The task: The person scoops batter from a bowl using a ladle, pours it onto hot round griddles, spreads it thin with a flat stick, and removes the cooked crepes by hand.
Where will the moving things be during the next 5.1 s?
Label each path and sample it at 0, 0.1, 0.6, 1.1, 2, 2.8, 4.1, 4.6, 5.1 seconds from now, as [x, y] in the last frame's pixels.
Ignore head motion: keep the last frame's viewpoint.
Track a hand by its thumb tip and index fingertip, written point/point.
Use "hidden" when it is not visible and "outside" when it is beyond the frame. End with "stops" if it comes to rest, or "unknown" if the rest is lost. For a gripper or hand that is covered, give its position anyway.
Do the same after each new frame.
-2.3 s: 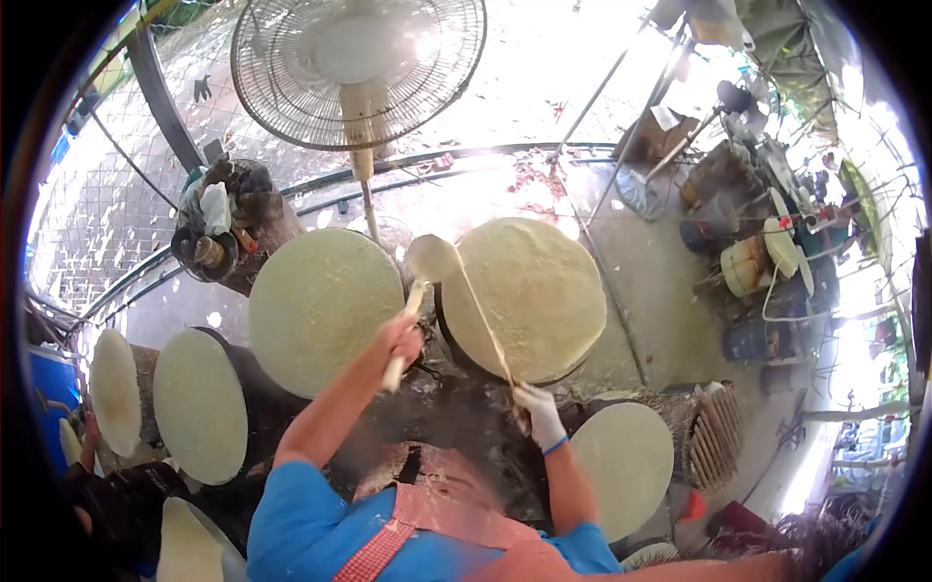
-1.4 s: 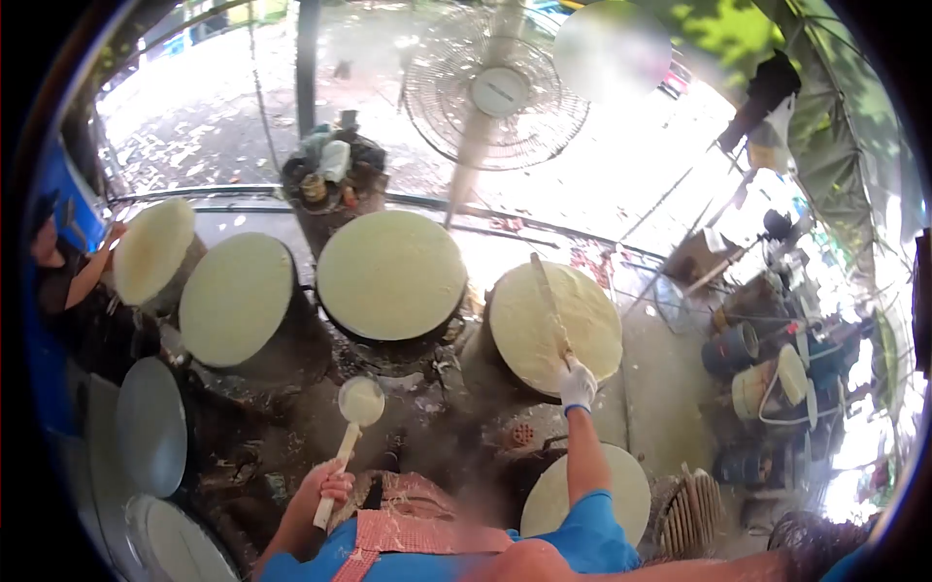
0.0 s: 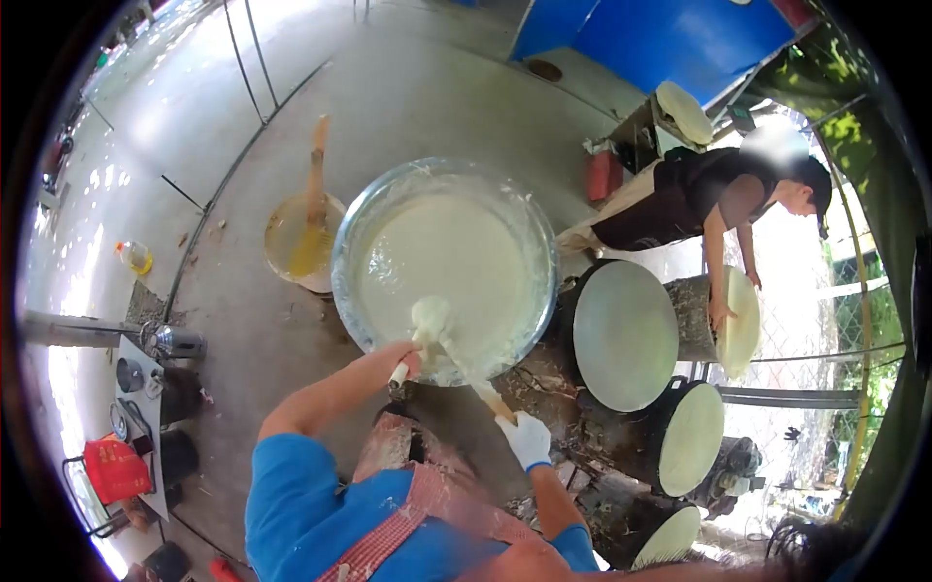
ladle with wooden handle: [418, 342] [428, 325] [439, 152] [536, 317] [644, 325] [548, 334] [567, 359] [548, 369] [512, 399]
flat wooden spreading stick: [478, 383] [491, 383] [643, 217] [589, 399] [671, 405] [672, 372] [668, 368] [673, 313] [648, 319]
left hand: [419, 344]/[417, 344] [425, 336]/[422, 336] [439, 356]/[410, 255] [489, 357]/[469, 383] [629, 340]/[645, 317] [523, 371]/[528, 341] [539, 396]/[546, 364] [531, 408]/[535, 379] [505, 439]/[502, 408]
right hand: [501, 420]/[514, 420] [509, 429]/[522, 427] [641, 373]/[648, 354] [592, 458]/[589, 445] [655, 448]/[661, 440] [651, 403]/[648, 398] [675, 392]/[669, 399] [675, 362]/[671, 363] [668, 359]/[666, 362]

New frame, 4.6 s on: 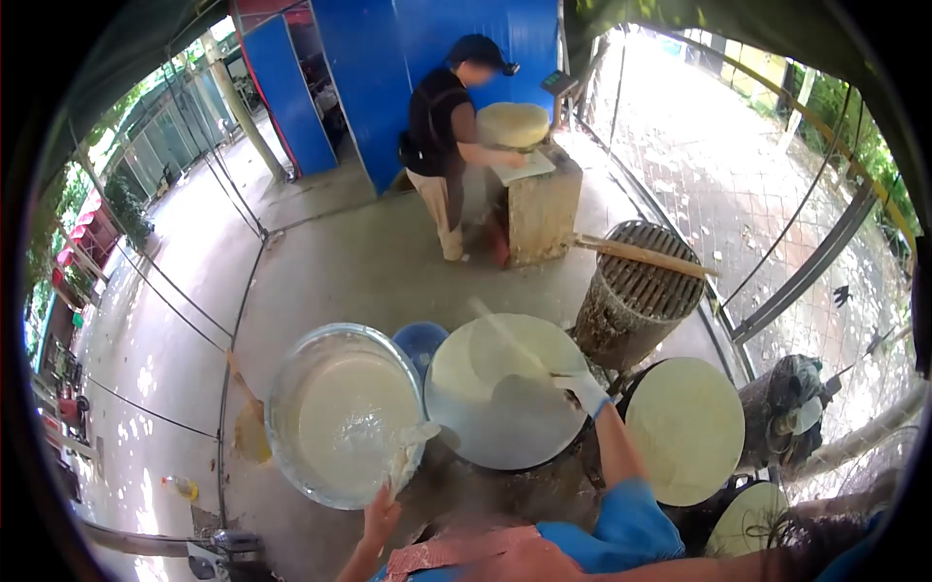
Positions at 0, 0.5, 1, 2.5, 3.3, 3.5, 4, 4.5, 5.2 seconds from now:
ladle with wooden handle: [398, 466] [379, 500] [374, 518] [346, 549] [395, 538] [388, 531] [362, 519] [369, 492] [410, 473]
flat wooden spreading stick: [517, 342] [482, 370] [473, 412] [524, 467] [569, 393] [576, 389] [498, 432] [537, 441] [495, 488]
left hand: [397, 503]/[387, 478] [387, 534]/[373, 510] [379, 550]/[365, 526] [338, 564]/[347, 561] [388, 558]/[386, 564] [382, 560]/[381, 563] [353, 538]/[348, 545] [364, 507]/[358, 517] [411, 479]/[405, 502]
right hand: [558, 386]/[558, 388] [539, 390]/[542, 394] [544, 415]/[546, 417] [532, 518]/[542, 514] [578, 441]/[581, 438] [567, 433]/[571, 428] [516, 493]/[521, 483] [565, 474]/[571, 472] [507, 533]/[515, 530]

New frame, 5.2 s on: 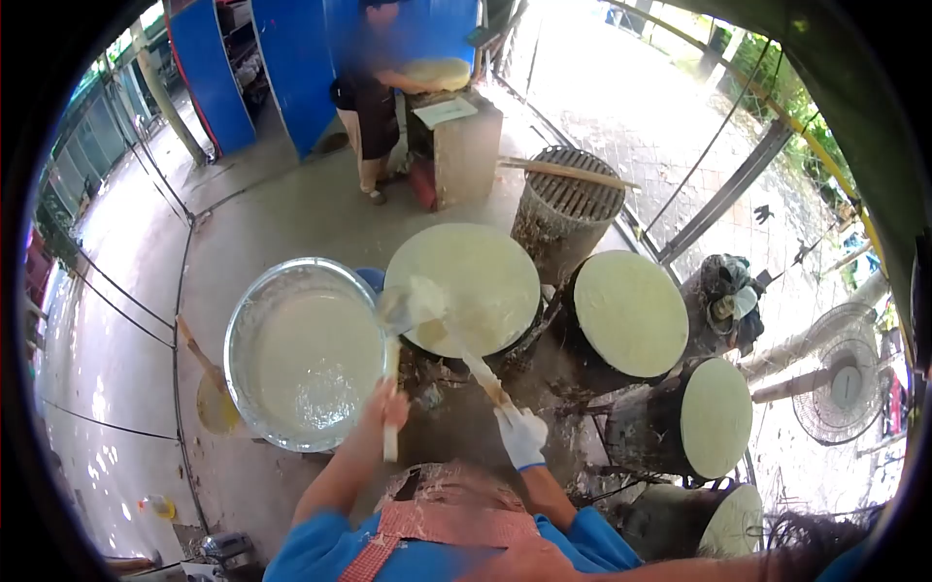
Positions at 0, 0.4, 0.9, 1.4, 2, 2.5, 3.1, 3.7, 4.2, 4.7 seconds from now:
ladle with wooden handle: [392, 361] [386, 382] [505, 282] [497, 256] [512, 365] [640, 517] [680, 508] [693, 502] [685, 516] outside
flat wooden spreading stick: [475, 364] [458, 365] [560, 307] [559, 296] [622, 346] [689, 571] outside [834, 513] outside hidden
large thin round crepe: [732, 524] [732, 524] [732, 524] [732, 524] [732, 524] [732, 524] [732, 524] [790, 519] outside hidden
left hand: [393, 369]/[392, 394] [382, 395]/[395, 393] [506, 287]/[503, 296] [492, 260]/[486, 268] [474, 378]/[484, 387] [628, 513]/[630, 523] [673, 503]/[673, 513] [686, 499]/[687, 495] [681, 509]/[682, 509] [670, 581]/outside
right hand: [497, 409]/[503, 405] [489, 426]/[495, 417] [571, 372]/[572, 362] [570, 351]/[575, 349] [595, 409]/[610, 405] outside outside [793, 546]/[788, 550] outside unknown

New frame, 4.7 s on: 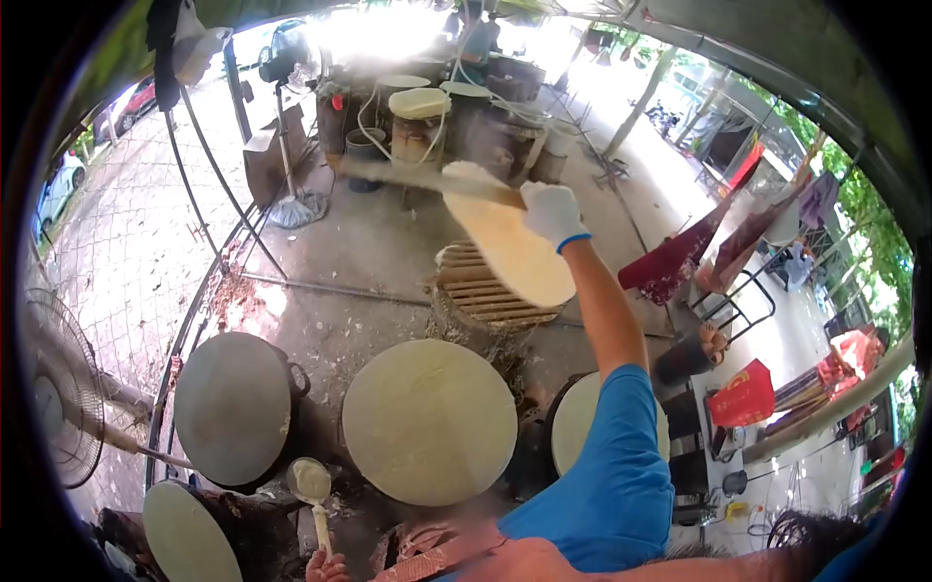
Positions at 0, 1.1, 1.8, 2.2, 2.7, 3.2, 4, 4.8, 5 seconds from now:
ladle with wooden handle: [319, 517] outside outside outside outside outside outside outside hidden
flat wooden spreading stick: [430, 179] [545, 467] [727, 317] [578, 278] [606, 246] [554, 431] outside outside outside
large thin round crepe: [510, 240] [530, 311] [530, 311] [530, 311] [530, 311] hidden hidden hidden hidden
large thin round crepe: [585, 422] [585, 422] [707, 359] [630, 335] [511, 240] [502, 277] stops
left hand: [322, 537]/[327, 543] outside outside outside outside/[431, 575] outside outside outside unknown
right hand: [525, 208]/[530, 202] [594, 495]/[602, 486] [751, 341]/[754, 335] [661, 288]/[660, 283] [583, 264]/[582, 266] [541, 325]/[546, 321] outside outside outside

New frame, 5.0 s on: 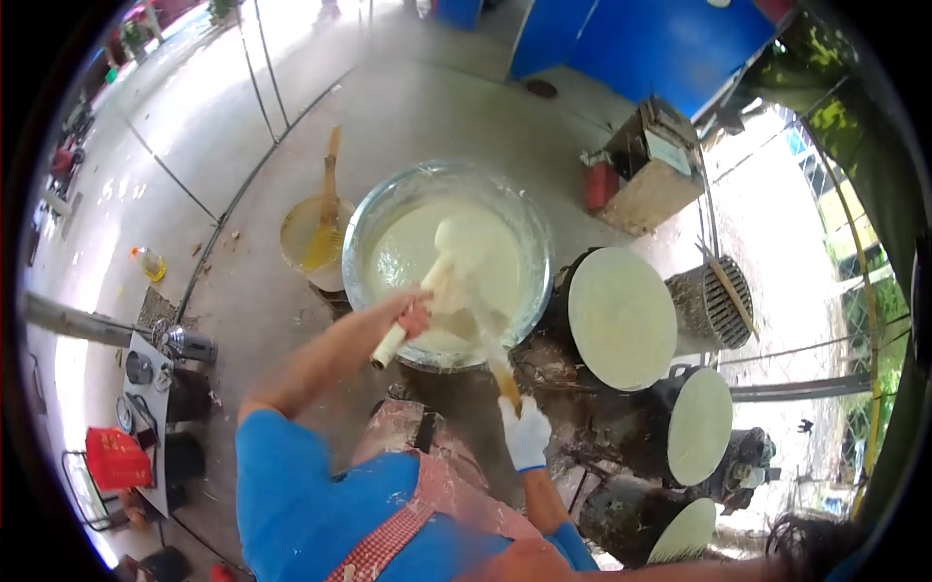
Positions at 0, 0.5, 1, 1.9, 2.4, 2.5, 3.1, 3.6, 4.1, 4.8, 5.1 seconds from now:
ladle with wooden handle: [430, 284] [468, 236] [640, 488] outside outside outside outside outside outside [659, 581] [658, 574]
flat wooden spreading stick: [492, 349] [548, 283] [627, 503] outside outside outside outside outside outside outside outside
left hand: [436, 292]/[430, 291] [446, 262]/[438, 264] [629, 487]/[628, 488] outside outside outside outside outside outside outside/[658, 575] [648, 574]/[659, 567]
right hand: [505, 401]/[520, 405] [548, 392]/[545, 388] [579, 556]/[572, 552] outside outside outside outside outside outside outside outside

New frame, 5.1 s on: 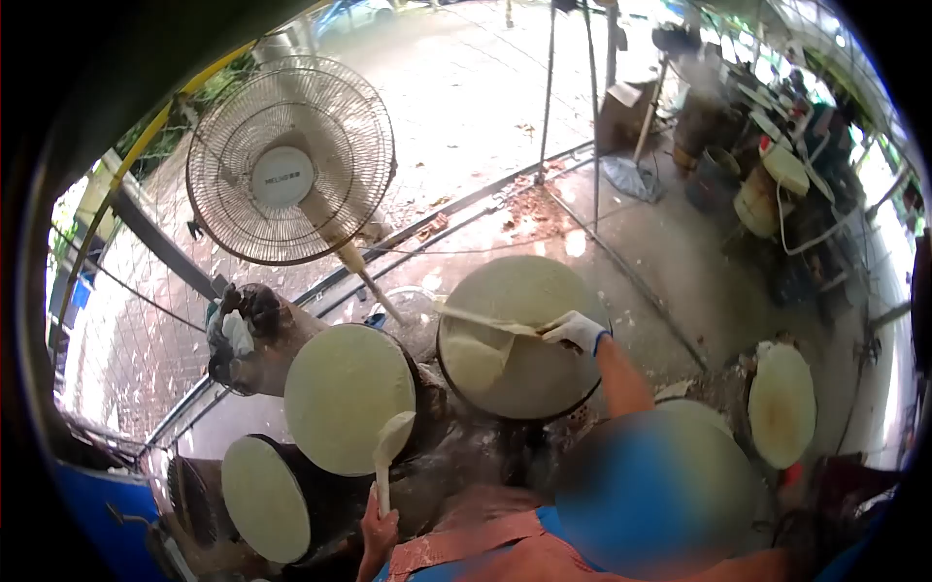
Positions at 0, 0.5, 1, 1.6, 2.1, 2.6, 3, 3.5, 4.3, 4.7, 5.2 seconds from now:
ladle with wooden handle: [383, 469] [358, 477] [323, 501] [354, 502] [387, 487] [357, 488] [356, 478] [400, 411] [421, 463] [364, 523] [295, 462]
flat wooden spreading stick: [492, 323] [550, 431] [506, 426] [543, 414] [594, 340] [600, 385] [600, 369] [553, 391] [503, 411] [537, 410] [331, 453]
left hand: [392, 513]/[376, 487] [357, 516]/[350, 485] [310, 542]/[320, 514] [343, 529]/[352, 512] [380, 516]/[383, 495] [350, 511]/[350, 514] [348, 499]/[341, 508] [400, 426]/[390, 437] [415, 470]/[431, 470] [370, 526]/[373, 538] [307, 463]/[304, 465]
right hand: [555, 339]/[551, 338] [557, 506]/[559, 497] [497, 483]/[506, 475] [542, 472]/[547, 469] [588, 397]/[595, 392] [580, 423]/[573, 422] [594, 412]/[598, 407] [575, 437]/[580, 435] [528, 489]/[533, 493] [541, 465]/[549, 449] [379, 494]/[380, 482]

